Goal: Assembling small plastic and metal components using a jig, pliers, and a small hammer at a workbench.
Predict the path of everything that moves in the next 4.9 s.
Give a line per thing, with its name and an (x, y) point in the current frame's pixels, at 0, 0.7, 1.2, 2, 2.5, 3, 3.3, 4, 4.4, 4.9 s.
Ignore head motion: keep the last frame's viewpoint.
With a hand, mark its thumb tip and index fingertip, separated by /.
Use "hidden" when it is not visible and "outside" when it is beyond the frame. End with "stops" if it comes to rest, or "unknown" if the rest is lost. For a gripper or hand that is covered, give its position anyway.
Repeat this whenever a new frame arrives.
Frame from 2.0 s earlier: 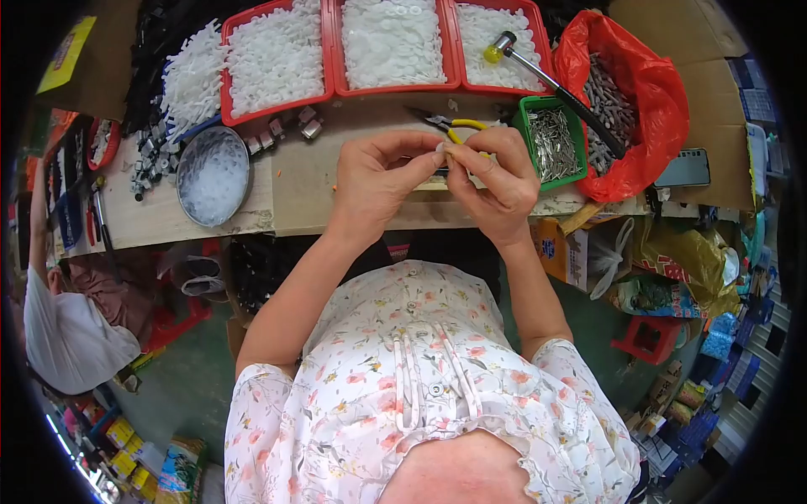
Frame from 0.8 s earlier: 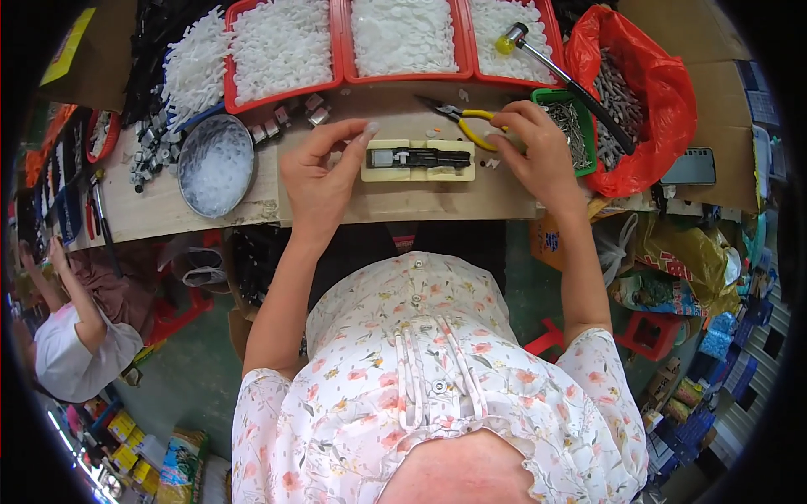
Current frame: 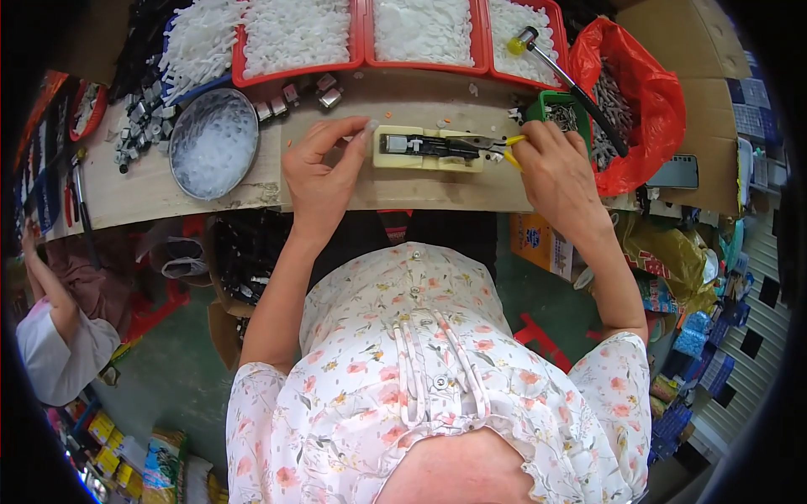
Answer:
yellow-handled pliers: (499, 146) (490, 154) (492, 152) (493, 154) (486, 153) (482, 150) (486, 155) (484, 148) (481, 146) (524, 124)
small translucent plastic gear: (373, 123) (362, 131) (352, 139) (348, 142) (350, 143) (353, 145) stops
left hand: (363, 136)/(364, 121) (352, 143)/(353, 127) (341, 150)/(341, 137) (339, 155)/(340, 139) (344, 155)/(342, 141) stops
right hand: (531, 165)/(525, 154) (526, 178)/(523, 157) (533, 173)/(530, 161) (533, 178)/(531, 166) (527, 178)/(527, 162) (525, 172)/(522, 159) (525, 178)/(521, 167) (516, 165)/(517, 151) (522, 163)/(516, 144) (552, 141)/(551, 132)

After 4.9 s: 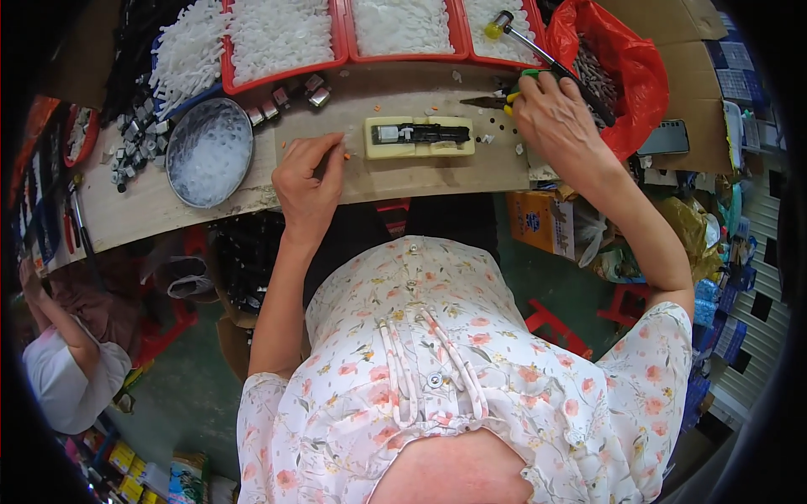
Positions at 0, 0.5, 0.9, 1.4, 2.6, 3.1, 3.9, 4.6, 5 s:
small translucent plastic gear: (348, 137) (347, 134) (353, 135) (366, 131) (421, 130) (421, 131) (405, 135) (408, 137) hidden
left hand: (338, 150)/(339, 138) (335, 148)/(336, 136) (344, 150)/(345, 137) (360, 141)/(357, 128) (413, 136)/(411, 124) (411, 142)/(413, 127) (398, 159)/(392, 135) (406, 162)/(412, 146) (405, 161)/(409, 145)
right hand: (537, 117)/(535, 108) (515, 127)/(516, 123) (515, 143)/(515, 137) (472, 111)/(467, 106) (435, 144)/(437, 132) (434, 140)/(434, 124) (423, 141)/(424, 132) (425, 140)/(423, 133) (439, 143)/(427, 122)

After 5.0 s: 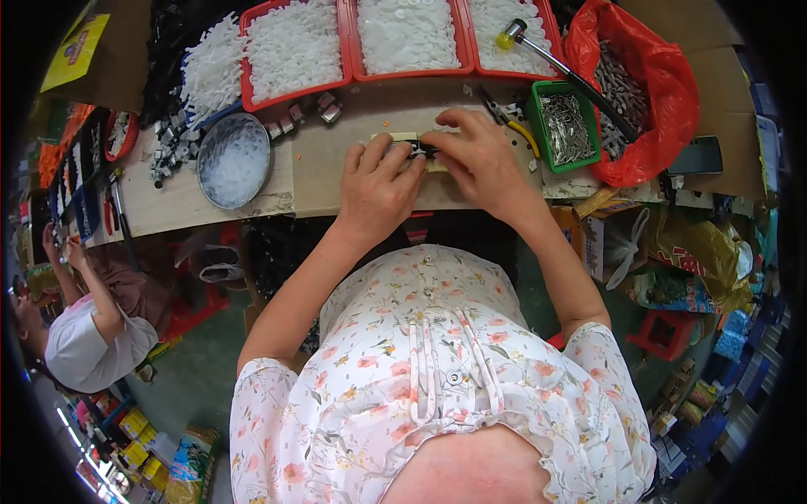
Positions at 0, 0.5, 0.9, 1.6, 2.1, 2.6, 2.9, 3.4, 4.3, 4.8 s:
small white plastic lever: hidden hidden hidden (515, 55) (447, 100) (454, 136) (444, 137) (431, 146) (426, 150) (416, 152)
thin metal pin: hidden hidden hidden (549, 107) (454, 101) (458, 136) (449, 139) (437, 150) (432, 151) hidden
left hand: (415, 175)/(418, 159) (417, 177)/(419, 162) (482, 99)/(482, 90) (509, 62)/(504, 58) (438, 94)/(445, 92) (449, 131)/(447, 130) (441, 126)/(442, 126) (431, 160)/(429, 139) (418, 178)/(426, 159) (409, 176)/(422, 158)
right hand: (447, 158)/(434, 137) (467, 159)/(450, 137) (562, 125)/(564, 118) (554, 113)/(553, 106) (465, 111)/(463, 99) (453, 141)/(454, 116) (459, 142)/(458, 132) (444, 154)/(444, 144) (449, 150)/(440, 134) (440, 172)/(427, 150)

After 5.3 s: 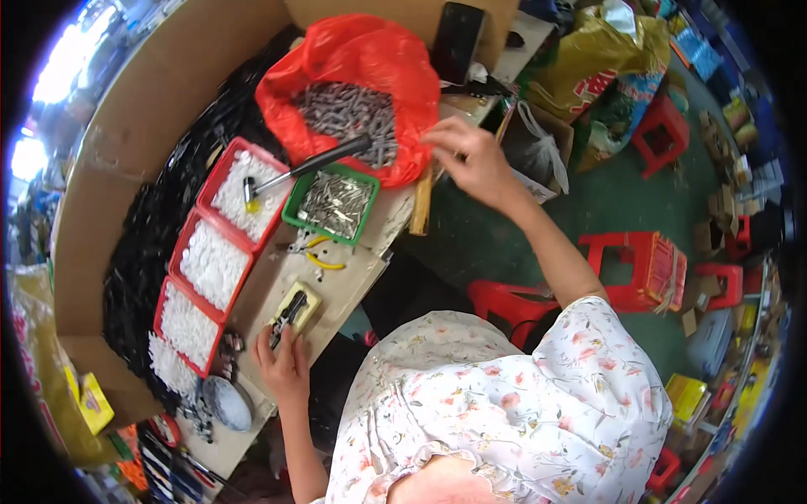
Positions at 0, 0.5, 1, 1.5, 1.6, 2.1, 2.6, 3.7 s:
pink tissue pack: hidden hidden (514, 4) (514, 4) (514, 4) outside (419, 2) hidden
left hand: (295, 342)/(286, 328) (295, 344)/(285, 325) (438, 259)/(455, 239) (452, 175)/(467, 159) (452, 180)/(469, 164) (461, 191)/(475, 173) (459, 194)/(468, 174) (465, 192)/(469, 176)
right hand: (437, 151)/(427, 141) (496, 114)/(494, 107) (513, 143)/(510, 136) (531, 115)/(529, 108) (527, 92)/(525, 86) outside (398, 20)/(385, 20) outside

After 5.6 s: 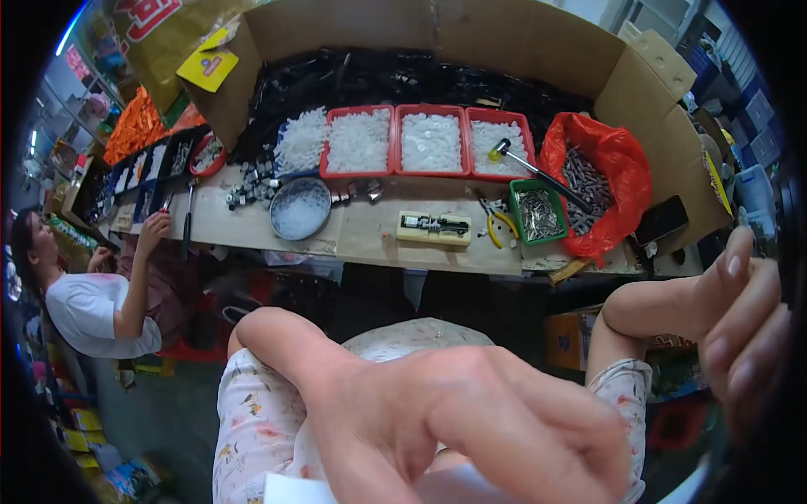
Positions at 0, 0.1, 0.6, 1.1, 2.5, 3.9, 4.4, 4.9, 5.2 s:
white paper tissue: (378, 491) (328, 459) (367, 407) (431, 380) (445, 249) (534, 296) (553, 315) (596, 277) (672, 284)

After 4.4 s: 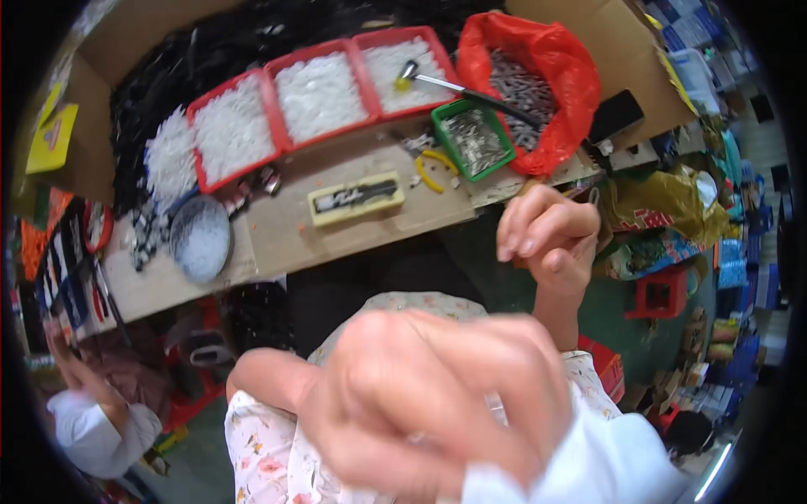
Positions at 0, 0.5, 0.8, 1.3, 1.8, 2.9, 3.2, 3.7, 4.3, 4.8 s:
white paper tissue: (593, 466) (582, 230) (631, 171) (627, 164) (625, 159) hidden hidden hidden hidden hidden
white plastic stick: hidden hidden hidden hidden hidden hidden hidden hidden (183, 109) (156, 174)
left hand: (468, 486)/(503, 453) (572, 233)/(579, 197) (646, 279)/(657, 196) (639, 288)/(656, 215) (391, 257)/(386, 224) (266, 238)/(257, 225) (214, 203)/(206, 195) (182, 105)/(182, 98) (177, 107)/(176, 104) (152, 181)/(149, 179)
right hand: (556, 266)/(522, 249) (547, 239)/(589, 196) (632, 169)/(641, 168) (613, 154)/(609, 152) (641, 158)/(644, 152) (512, 93)/(516, 86) (507, 87)/(514, 86) (509, 77)/(514, 83) (501, 77)/(505, 85) (503, 81)/(508, 84)

